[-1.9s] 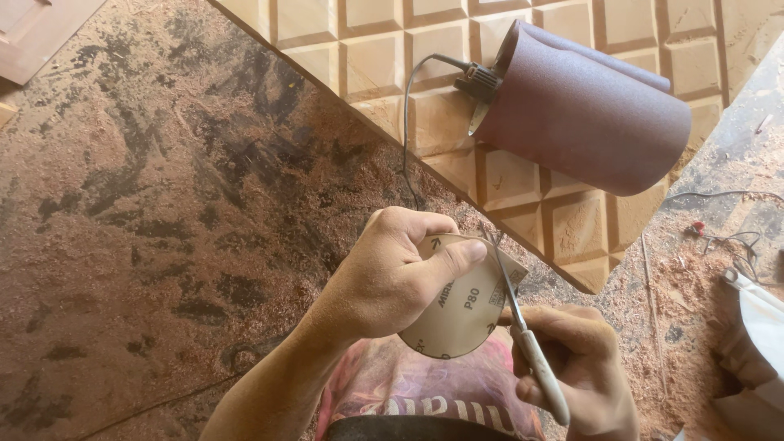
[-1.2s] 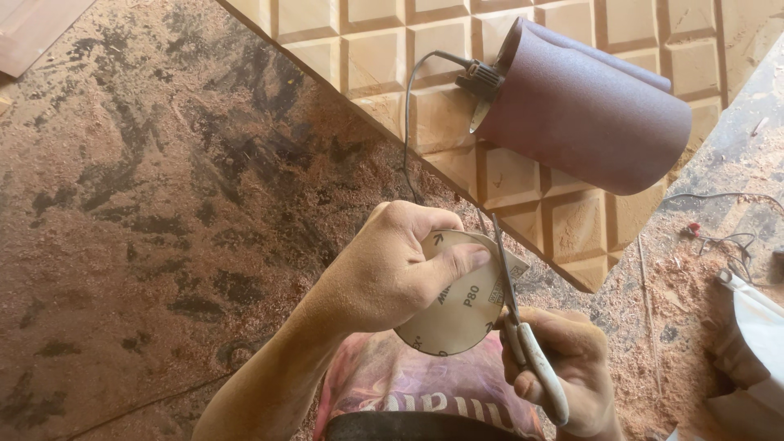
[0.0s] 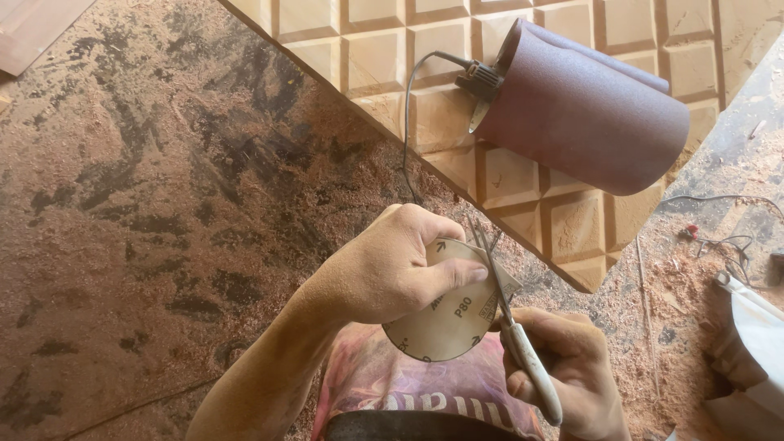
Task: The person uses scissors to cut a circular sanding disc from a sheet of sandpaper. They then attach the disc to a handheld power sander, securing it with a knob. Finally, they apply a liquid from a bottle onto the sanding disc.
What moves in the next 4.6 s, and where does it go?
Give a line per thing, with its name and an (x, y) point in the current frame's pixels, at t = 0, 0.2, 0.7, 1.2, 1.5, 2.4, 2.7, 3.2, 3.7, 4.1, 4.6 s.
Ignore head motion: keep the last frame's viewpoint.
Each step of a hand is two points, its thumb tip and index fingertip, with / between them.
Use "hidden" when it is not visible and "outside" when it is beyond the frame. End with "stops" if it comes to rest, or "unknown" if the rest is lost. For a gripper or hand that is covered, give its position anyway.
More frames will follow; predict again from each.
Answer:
round P80 sanding disc: (441, 301) (439, 301) (439, 270) (443, 283) (445, 284) (452, 291) (451, 285) (443, 282) (434, 282) (436, 289) (437, 293)
grey-handled scissors: (510, 321) (509, 322) (500, 305) (510, 321) (513, 322) (515, 320) (511, 316) (502, 314) (492, 319) stops
left hand: (477, 273)/(465, 281) (474, 272)/(468, 280) (444, 236)/(442, 226) (467, 265)/(450, 259) (468, 266)/(455, 260) (480, 285)/(455, 274) (477, 282)/(460, 270) (470, 281)/(456, 267) (463, 261)/(457, 262) (465, 272)/(459, 272) (465, 274)/(459, 277)
right hand: (508, 382)/(490, 327) (508, 383)/(492, 325) (478, 351)/(488, 296) (500, 381)/(487, 313) (502, 384)/(492, 320) (502, 384)/(500, 326) (496, 375)/(500, 324) (485, 363)/(495, 313) (478, 364)/(490, 317) (471, 373)/(485, 323) (468, 366)/(484, 305)

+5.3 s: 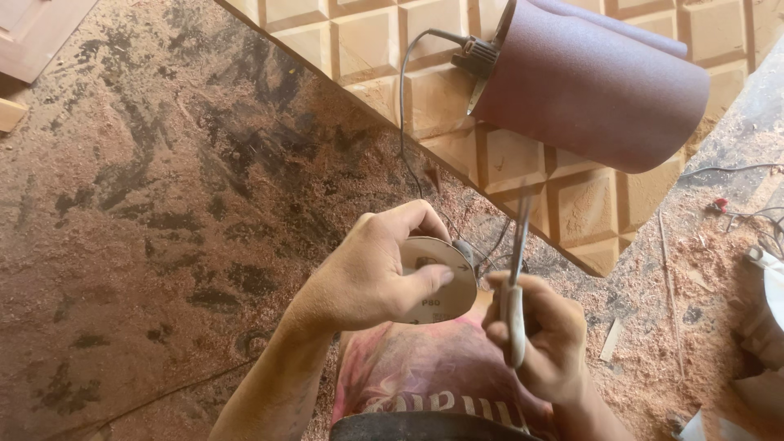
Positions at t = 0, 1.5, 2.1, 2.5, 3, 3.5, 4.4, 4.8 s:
round P80 sanding disc: (429, 281) (429, 276) (433, 284) (486, 267) (496, 306) (528, 268) (423, 27) (424, 6)
grey-handled scissors: (514, 282) (487, 294) (518, 277) (586, 237) (525, 231) (578, 225) (604, 221) (607, 226)
left hand: (443, 270)/(440, 252) (452, 262)/(460, 251) (450, 286)/(453, 251) (457, 279)/(464, 258) (462, 288)/(480, 281) (507, 252)/(523, 246) (419, 52)/(419, 46) (415, 15)/(413, 10)
right hand: (489, 323)/(488, 278) (463, 345)/(481, 282) (492, 324)/(494, 267) (525, 275)/(540, 234) (540, 280)/(498, 249) (575, 257)/(534, 234) (615, 213)/(623, 207) (647, 105)/(714, 105)

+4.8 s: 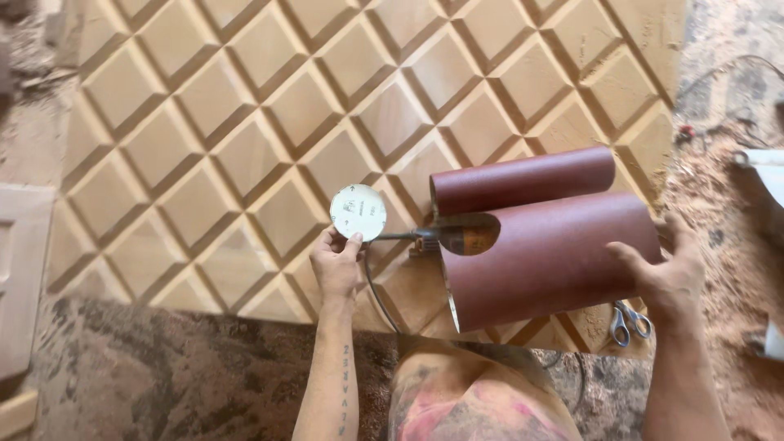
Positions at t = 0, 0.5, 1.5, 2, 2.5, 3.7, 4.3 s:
curled maroon sandpaper sheet: (543, 243) (531, 264) (518, 259) (723, 436) outside outside outside
orange handheld power sander: (451, 239) (487, 237) (497, 280) (529, 379) outside outside outside
left hand: (357, 233)/(352, 227) (445, 268)/(433, 225) (446, 329)/(452, 297) (490, 429)/(489, 388) outside outside outside
right hand: (612, 245)/(670, 213) (621, 320)/(639, 311) (595, 310)/(609, 296) outside outside outside outside

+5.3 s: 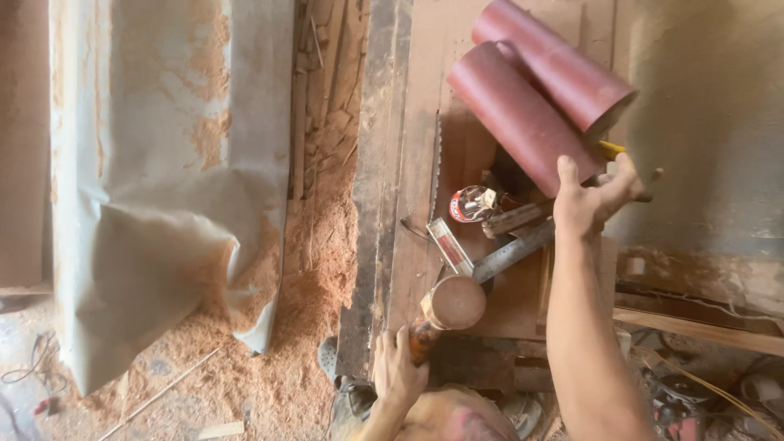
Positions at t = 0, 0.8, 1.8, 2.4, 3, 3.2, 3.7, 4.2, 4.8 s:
curled maroon sandpaper sheet: (541, 96) (533, 154) stops
small red-labelled bottle: (470, 205) (466, 275) (438, 400) (457, 376) (498, 316) (499, 317) (502, 317) (500, 319) (499, 323)
stick-like bottle stopper: (489, 198) (505, 309) (405, 434) outside (276, 431) (273, 424) (289, 416) (289, 417) (296, 417)
left hand: (419, 366)/(402, 328) (456, 326)/(429, 272) outside/(407, 429) outside (277, 436)/(273, 421) (273, 428)/(270, 413) (286, 415)/(286, 399) (285, 415)/(287, 400) (296, 411)/(298, 398)
right hand: (563, 156)/(625, 149) (476, 311)/(495, 300) outside/(436, 399) (432, 398)/(458, 372) (496, 338)/(507, 313) stops

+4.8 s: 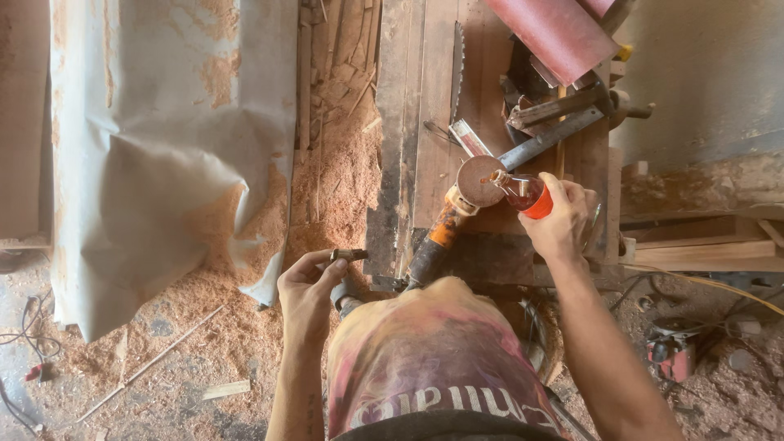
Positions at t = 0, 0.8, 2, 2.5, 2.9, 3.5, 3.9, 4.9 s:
small red-labelled bottle: (527, 195) (550, 187) (531, 202) (610, 170) (593, 172) (534, 186) (532, 194) hidden
stick-like bottle stopper: (348, 255) (393, 222) (500, 179) (605, 127) (621, 137) (565, 180) (572, 179) hidden
left hand: (343, 263)/(342, 254) (382, 234)/(381, 224) (455, 194)/(445, 178) (439, 264)/(425, 227) (434, 269)/(419, 240) (323, 344)/(320, 345) (360, 361)/(366, 357) outside
right hand: (525, 210)/(541, 174) (528, 206)/(565, 168) (527, 220)/(545, 185) (559, 191)/(607, 155) (545, 187)/(590, 160) (510, 195)/(550, 180) (497, 243)/(520, 248) outside

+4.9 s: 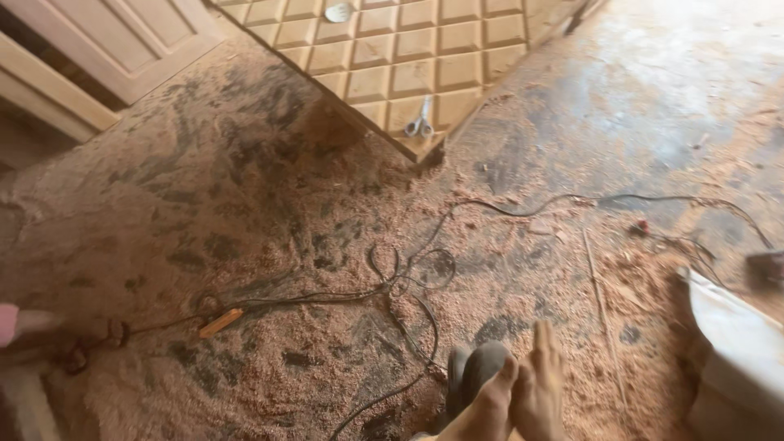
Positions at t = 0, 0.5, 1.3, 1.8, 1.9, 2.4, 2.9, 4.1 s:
round P80 sanding disc: (338, 12) (338, 12) (339, 13) outside (368, 22) (395, 280) outside outside
left hand: (509, 338)/(549, 339) (478, 163)/(497, 178) (356, 30)/(337, 14) outside/(339, 1) (361, 18)/(363, 26) (411, 275)/(410, 276) outside outside
right hand: (529, 364)/(537, 321) (498, 175)/(502, 170) (452, 198)/(465, 210) (416, 171)/(432, 182) (410, 148)/(425, 156) (407, 288)/(402, 295) outside outside

